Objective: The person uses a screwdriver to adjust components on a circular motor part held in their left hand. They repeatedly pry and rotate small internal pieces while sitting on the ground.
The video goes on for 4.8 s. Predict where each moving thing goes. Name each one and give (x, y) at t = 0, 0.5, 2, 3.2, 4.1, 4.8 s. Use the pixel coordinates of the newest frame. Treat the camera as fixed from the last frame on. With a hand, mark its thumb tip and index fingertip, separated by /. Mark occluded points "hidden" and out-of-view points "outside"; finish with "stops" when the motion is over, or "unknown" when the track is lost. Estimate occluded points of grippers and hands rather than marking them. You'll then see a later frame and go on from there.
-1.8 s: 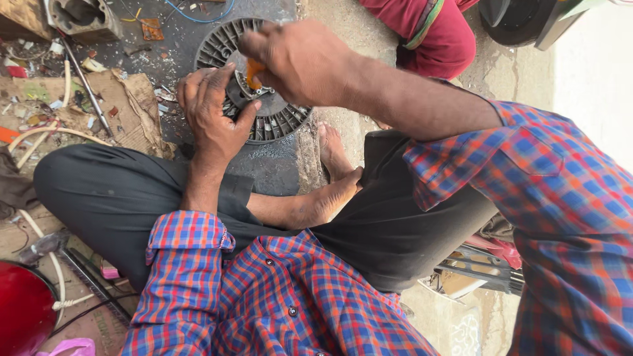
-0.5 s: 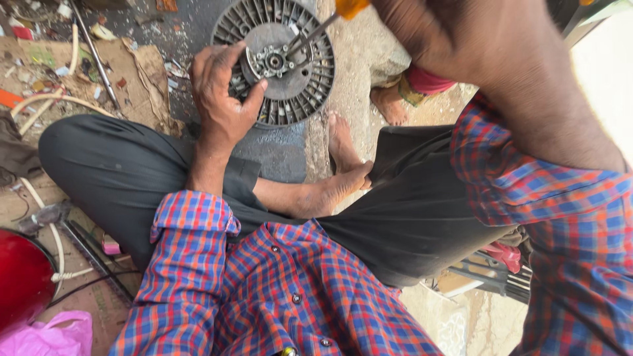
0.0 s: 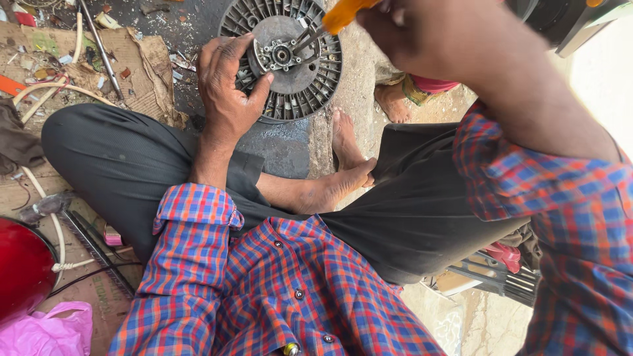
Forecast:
orange-handled screwdriver: (333, 22) hidden (344, 1) (281, 55) (289, 32) (342, 6)

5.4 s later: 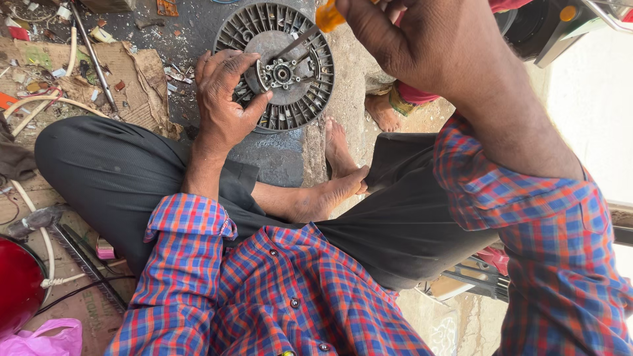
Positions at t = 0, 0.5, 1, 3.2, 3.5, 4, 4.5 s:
orange-handled screwdriver: (324, 21) (319, 24) (314, 27) hidden (351, 36) (389, 34) (367, 25)

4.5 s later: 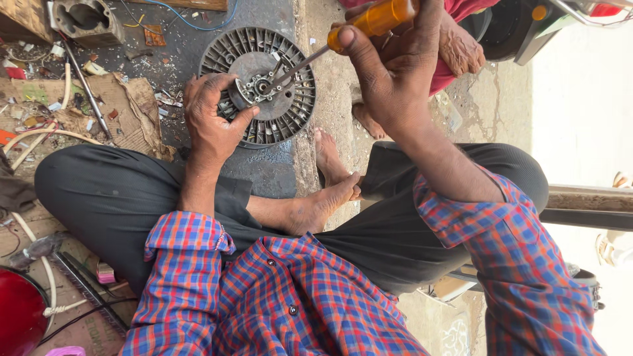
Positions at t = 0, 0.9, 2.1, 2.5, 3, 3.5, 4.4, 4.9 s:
orange-handled screwdriver: (336, 42) (355, 18) outside outside (323, 25) (311, 25) (330, 10) (331, 6)
small metal motor bracket: (252, 89) (255, 88) (258, 75) (243, 89) (257, 91) stops
left hand: (258, 111)/(234, 81) (255, 108)/(234, 78) (251, 118)/(270, 106) (247, 107)/(222, 76) (255, 111)/(235, 78) (257, 110)/(236, 78) (251, 108)/(231, 76) (253, 109)/(232, 76)
right hand: (346, 37)/outside (370, 20)/outside (401, 5)/outside (405, 13)/outside (315, 46)/outside (299, 44)/outside (320, 3)/outside (314, 17)/outside

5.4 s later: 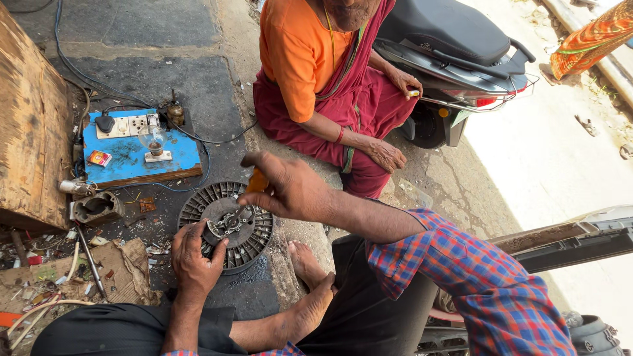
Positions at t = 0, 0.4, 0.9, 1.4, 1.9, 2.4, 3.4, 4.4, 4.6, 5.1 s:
orange-handled screwdriver: (256, 184) (245, 191) (240, 194) (232, 208) (258, 184) (240, 181) (255, 177) (241, 189) (242, 195) (257, 193)
right hand: (246, 201)/(246, 162) (241, 206)/(221, 163) (238, 211)/(214, 165) (237, 221)/(209, 177) (255, 190)/(256, 151) (235, 193)/(231, 149) (259, 186)/(258, 146) (245, 198)/(231, 165) (249, 204)/(228, 173) (267, 198)/(246, 168)

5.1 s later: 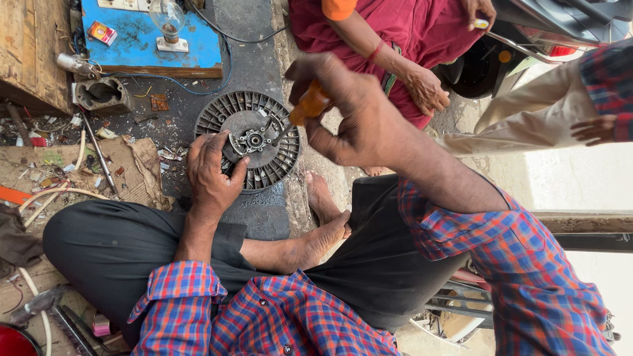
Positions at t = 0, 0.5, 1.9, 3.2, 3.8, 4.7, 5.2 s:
orange-handled screwdriver: (301, 113) (292, 109) (290, 97) (294, 112) (291, 116) (287, 122) (306, 106)
right hand: (310, 120)/(294, 76) (296, 119)/(289, 75) (280, 108)/(290, 48) (299, 128)/(291, 87) (279, 143)/(267, 113) (286, 135)/(278, 101) (307, 115)/(311, 84)

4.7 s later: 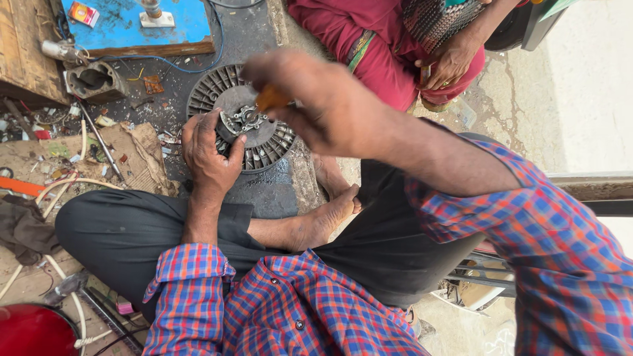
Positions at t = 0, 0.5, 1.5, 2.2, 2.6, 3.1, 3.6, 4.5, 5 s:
orange-handled screwdriver: (269, 99) (289, 79) (275, 90) (268, 95) (267, 91) (272, 85) stops
right hand: (271, 113)/(255, 76) (293, 89)/(289, 52) (270, 109)/(268, 60) (263, 119)/(249, 56) (258, 112)/(249, 53) (275, 100)/(254, 50) (265, 104)/(248, 35) (261, 107)/(246, 38) (263, 106)/(251, 40)

